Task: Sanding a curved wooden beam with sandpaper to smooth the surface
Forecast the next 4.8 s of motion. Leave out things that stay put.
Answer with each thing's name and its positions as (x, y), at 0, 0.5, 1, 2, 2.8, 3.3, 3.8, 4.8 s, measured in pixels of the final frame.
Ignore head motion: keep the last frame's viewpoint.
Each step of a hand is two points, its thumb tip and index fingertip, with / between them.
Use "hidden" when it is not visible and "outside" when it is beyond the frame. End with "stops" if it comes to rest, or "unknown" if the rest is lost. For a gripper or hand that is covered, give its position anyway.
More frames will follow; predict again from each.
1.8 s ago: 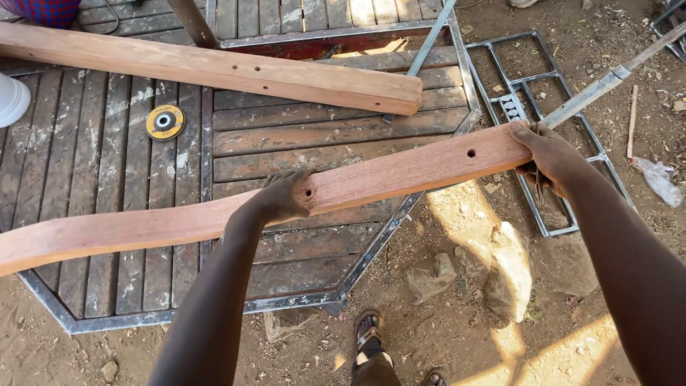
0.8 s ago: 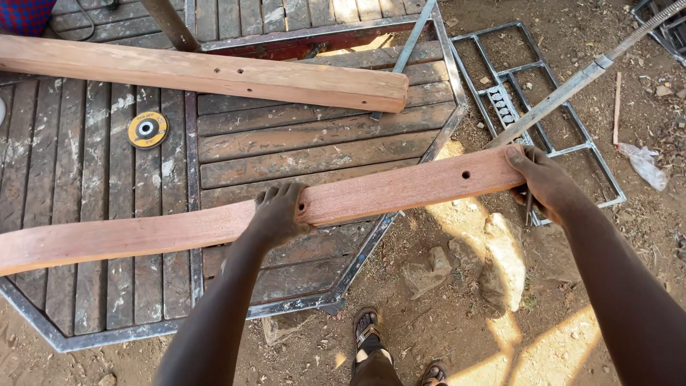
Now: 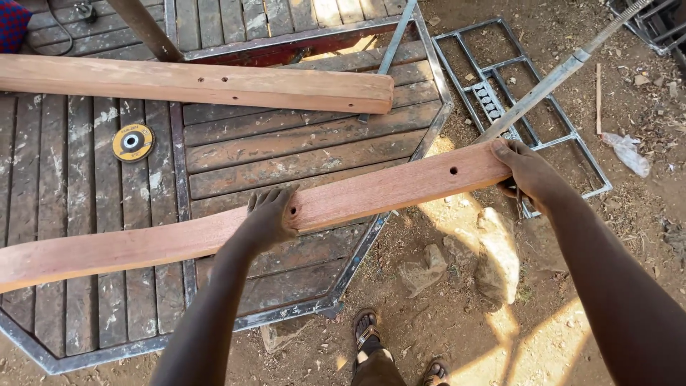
curved wooden beam: (305, 208) (299, 210) (297, 210) (298, 229) (332, 264) (320, 267) (369, 262) (362, 262)
folded brown sandpaper: (517, 197) (518, 191) (518, 192) (530, 231) (503, 279) (508, 287) (494, 271) (503, 263)
left hand: (296, 239)/(297, 188) (267, 245)/(269, 195) (265, 239)/(267, 192) (278, 264)/(269, 222) (349, 282)/(329, 239) (482, 237)/(452, 238) (473, 233)/(459, 243) (475, 232)/(456, 242)
right hand: (495, 143)/(498, 147) (497, 142)/(491, 150) (496, 140)/(491, 147) (512, 194)/(500, 182) (481, 244)/(480, 240) (516, 250)/(491, 257) (496, 247)/(475, 251) (502, 235)/(497, 233)

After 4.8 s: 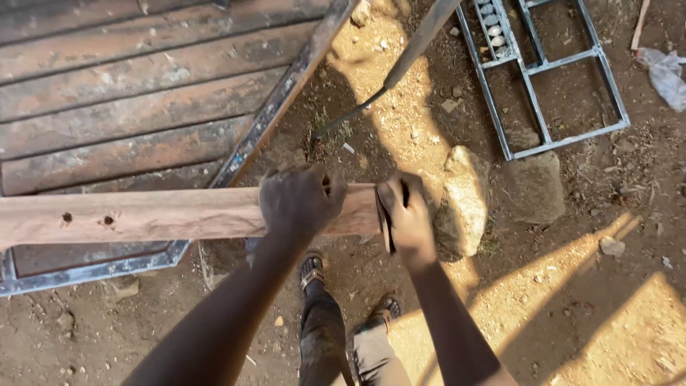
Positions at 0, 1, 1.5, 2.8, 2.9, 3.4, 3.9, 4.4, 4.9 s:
curved wooden beam: (118, 218) (152, 222) (214, 229) (212, 203) (210, 204) (220, 206) stops
folded brown sandpaper: (384, 221) (396, 293) (407, 283) (377, 257) (378, 245) (379, 259) (387, 232) (385, 261) (382, 234)
left hand: (341, 174)/(323, 188) (335, 177)/(320, 198) (353, 171)/(328, 202) (344, 176)/(333, 199) stops
right hand: (382, 181)/(390, 177) (407, 265)/(392, 259) (420, 256)/(408, 247) (375, 230)/(379, 226) (378, 196)/(377, 201) (383, 224)/(378, 235) (392, 183)/(377, 194) (387, 228)/(382, 237) (376, 184)/(378, 190)

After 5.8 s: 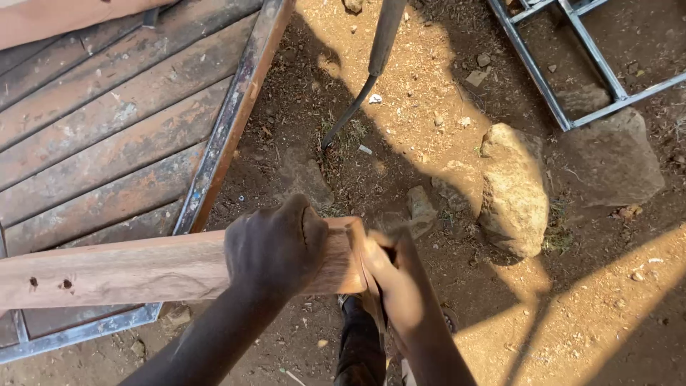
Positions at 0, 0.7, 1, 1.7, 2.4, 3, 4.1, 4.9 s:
curved wooden beam: (86, 274) (66, 281) (59, 282) (61, 284) (64, 290) (50, 296) (58, 297) (72, 299)
folded brown sandpaper: (372, 289) (361, 275) (363, 296) (374, 279) (365, 270) (368, 324) (354, 241) (392, 248)
left hand: (311, 212)/(300, 232) (318, 206)/(304, 223) (317, 205)/(307, 225) (318, 207)/(307, 220) (313, 206)/(304, 220) (311, 203)/(303, 222) (302, 207)/(306, 218) (306, 205)/(304, 225)
right hand: (366, 247)/(369, 252) (363, 232)/(386, 226) (364, 253)/(387, 246) (367, 228)/(380, 227) (359, 215)/(370, 215) (366, 272)/(369, 277) (336, 184)/(366, 182) (412, 231)/(398, 214)

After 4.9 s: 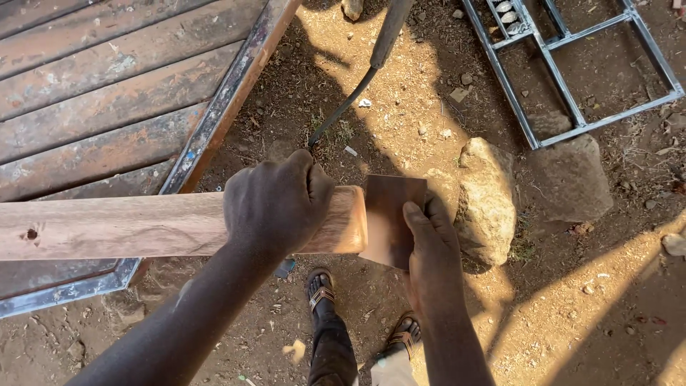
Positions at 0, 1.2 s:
curved wooden beam: (64, 228) (116, 161)
folded brown sandpaper: (390, 220) (384, 185)
right hand: (411, 202)/(397, 189) (382, 165)/(376, 173)

